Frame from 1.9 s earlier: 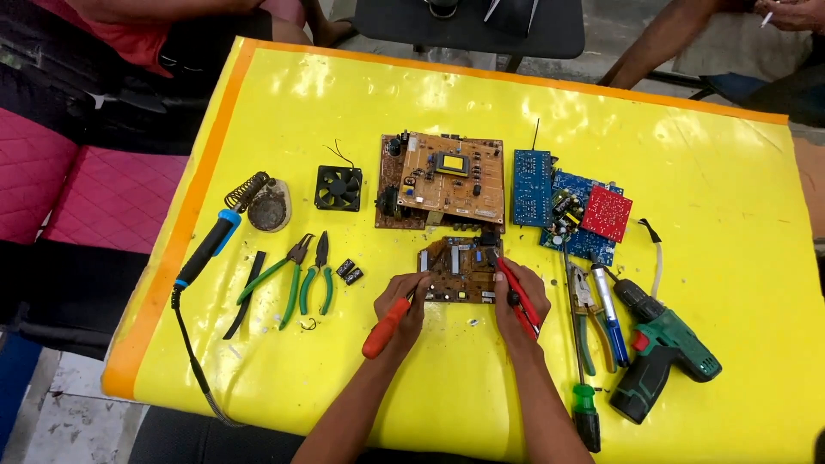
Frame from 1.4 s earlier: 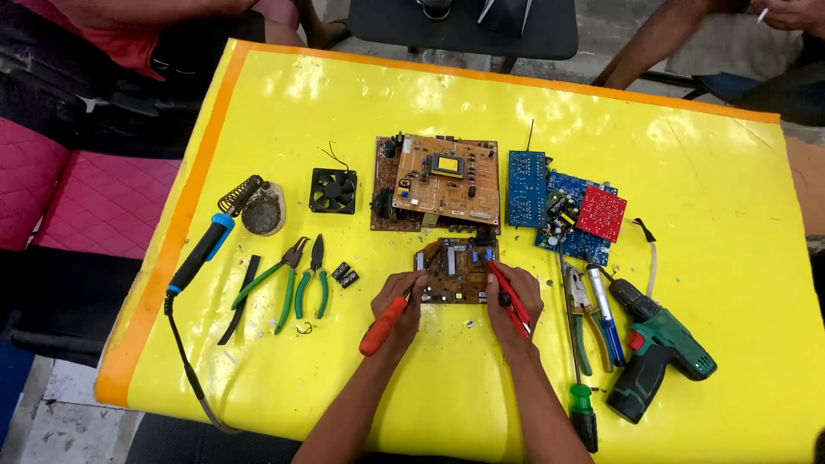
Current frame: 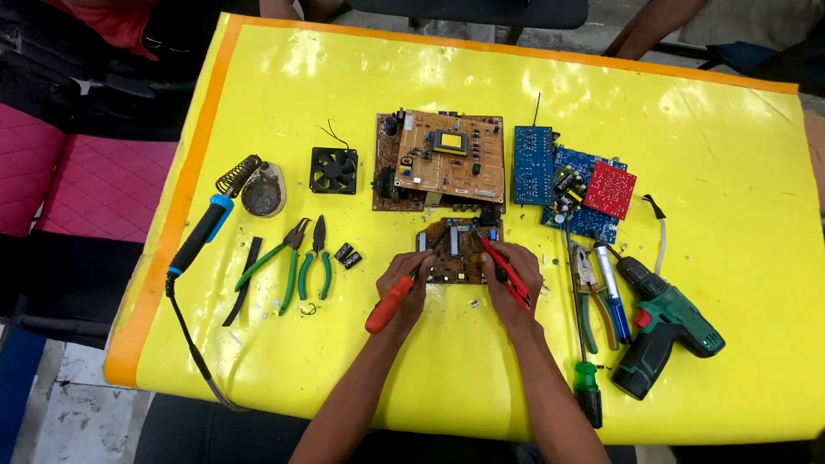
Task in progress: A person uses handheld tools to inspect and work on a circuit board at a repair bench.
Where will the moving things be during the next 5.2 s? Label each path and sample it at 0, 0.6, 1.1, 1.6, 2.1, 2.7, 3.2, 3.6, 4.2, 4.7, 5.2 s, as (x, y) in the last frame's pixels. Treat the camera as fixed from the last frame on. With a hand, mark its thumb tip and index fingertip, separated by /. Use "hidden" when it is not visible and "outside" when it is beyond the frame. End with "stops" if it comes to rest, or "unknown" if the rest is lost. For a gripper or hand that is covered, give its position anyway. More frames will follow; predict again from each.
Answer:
red utility knife: (507, 272) (498, 251) (499, 251) (498, 252) (500, 251) (506, 265) (523, 256) (512, 264) (497, 270) (478, 270) (480, 279)
left hand: (430, 258)/(431, 255) (427, 258)/(430, 257) (427, 258)/(429, 256) (424, 258)/(426, 255) (423, 258)/(425, 256) (420, 260)/(422, 257) (429, 264)/(431, 263) (426, 263)/(429, 262) (418, 260)/(420, 260) stops
right hand: (484, 256)/(490, 246) (475, 235)/(481, 226) (473, 236)/(477, 229) (475, 240)/(479, 232) (475, 239)/(479, 231) (482, 251)/(485, 242) (499, 241)/(504, 231) (489, 248)/(494, 239) (471, 257)/(474, 247) (453, 256)/(455, 247) (456, 264)/(459, 254)

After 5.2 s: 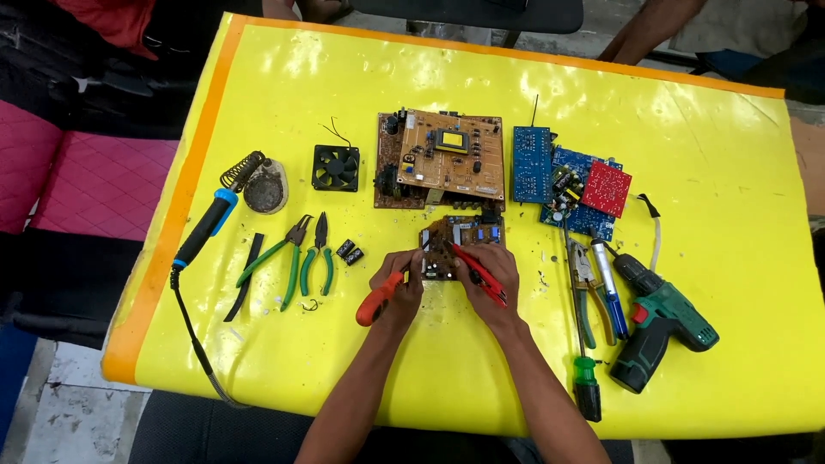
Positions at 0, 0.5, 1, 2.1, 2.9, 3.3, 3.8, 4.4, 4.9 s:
red utility knife: (481, 275) (481, 275) (486, 280) (479, 264) (482, 262) (540, 279) (523, 280) (528, 268) (521, 257)
right hand: (457, 259)/(460, 249) (457, 261)/(462, 250) (462, 264)/(467, 255) (459, 249)/(462, 240) (458, 247)/(464, 237) (522, 255)/(529, 247) (502, 262)/(507, 253) (505, 251)/(510, 241) (502, 239)/(506, 229)

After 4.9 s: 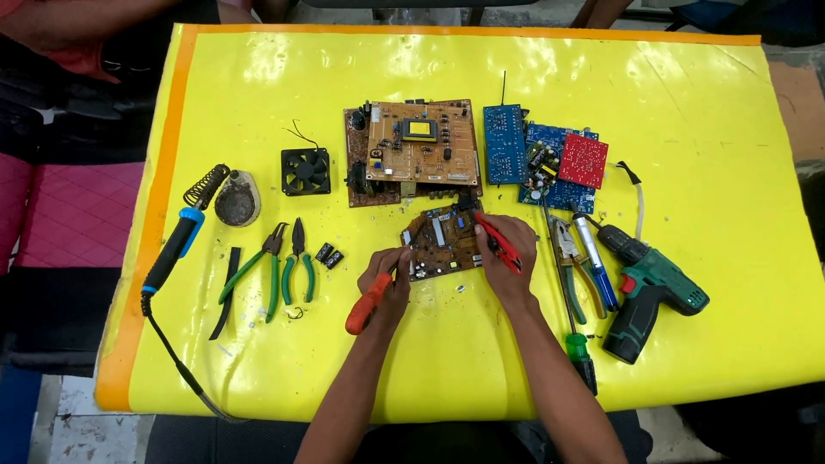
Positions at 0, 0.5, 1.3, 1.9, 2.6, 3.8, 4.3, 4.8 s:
red-handled screwdriver: (371, 298) (368, 294) (361, 288) (346, 270) (334, 290) (348, 287) (355, 291) (359, 295)
red utility knife: (498, 242) (501, 240) (498, 266) (514, 264) (509, 272) (502, 281) (496, 276) (493, 275)
left hand: (406, 253)/(408, 253) (403, 252)/(406, 248) (401, 249)/(405, 244) (390, 238)/(393, 231) (377, 254)/(387, 257) (401, 265)/(404, 269) (409, 264)/(412, 265) (412, 264)/(413, 264)
right hand: (477, 227)/(480, 216) (478, 226)/(480, 216) (475, 253)/(476, 237) (491, 250)/(494, 237) (486, 254)/(487, 247) (471, 263)/(471, 258) (468, 260)/(469, 253) (466, 261)/(466, 251)

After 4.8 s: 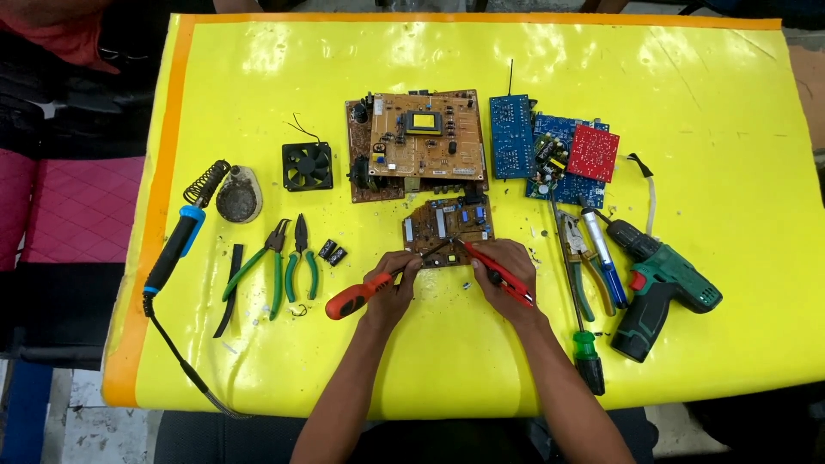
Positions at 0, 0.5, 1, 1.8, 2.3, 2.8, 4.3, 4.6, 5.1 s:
red-handled screwdriver: (362, 293) (368, 301) (371, 299) stops
red utility knife: (499, 273) (498, 274) (500, 273) (512, 279) (514, 279) (512, 280) (525, 282) (523, 282) (507, 278)
right hand: (471, 259)/(472, 248) (471, 259)/(472, 247) (476, 257)/(477, 246) (488, 257)/(488, 249) (488, 257)/(489, 252) (486, 258)/(487, 254) (503, 258)/(503, 251) (501, 258)/(500, 254) (480, 265)/(481, 254)

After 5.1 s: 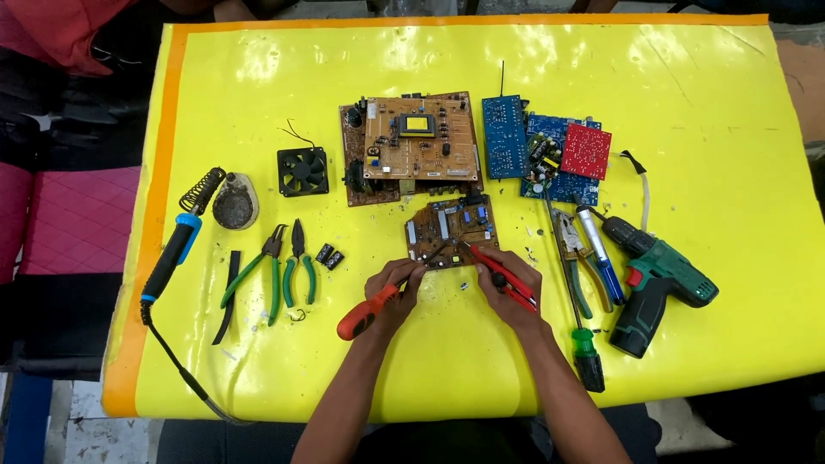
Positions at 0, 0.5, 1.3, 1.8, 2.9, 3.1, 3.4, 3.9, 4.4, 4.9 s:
red utility knife: (504, 277) (505, 272) (493, 259) (499, 263) (470, 269) (468, 269) (451, 259) (455, 262) (460, 264) (463, 263)
left hand: (421, 267)/(422, 269) (422, 267)/(422, 269) (427, 268)/(426, 269) (418, 267)/(420, 268) (401, 255)/(402, 257) stops
right hand: (477, 265)/(478, 254) (484, 256)/(483, 243) (473, 247)/(475, 231) (477, 251)/(477, 237) (451, 256)/(449, 241) (448, 255)/(447, 241) (437, 246)/(435, 232) (438, 249)/(438, 235) (442, 250)/(441, 235) (445, 251)/(444, 237)

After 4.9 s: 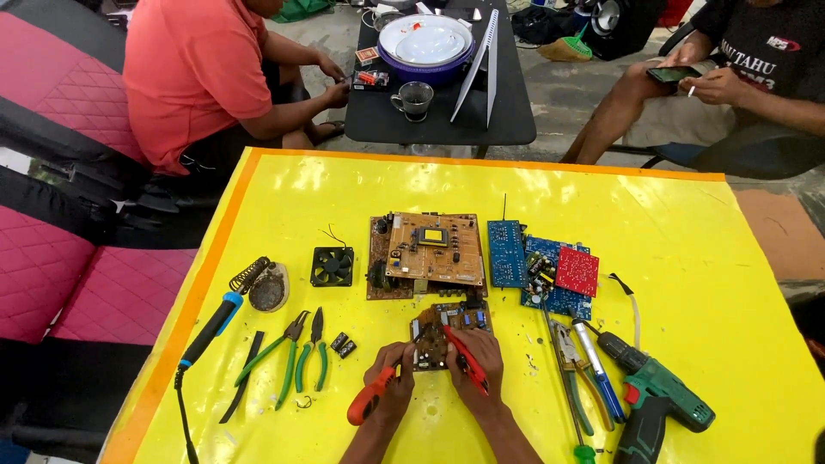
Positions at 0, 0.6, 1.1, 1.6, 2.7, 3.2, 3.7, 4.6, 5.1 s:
red utility knife: (467, 358) (465, 362) (470, 364) (467, 367) (468, 371) (486, 342) (500, 338) (484, 322) (480, 321)
right hand: (450, 345)/(450, 332) (448, 347)/(448, 336) (451, 348)/(451, 336) (449, 351)/(449, 340) (449, 356)/(449, 347) (464, 329)/(462, 320) (480, 327)/(478, 316) (466, 316)/(463, 304) (462, 314)/(459, 302)

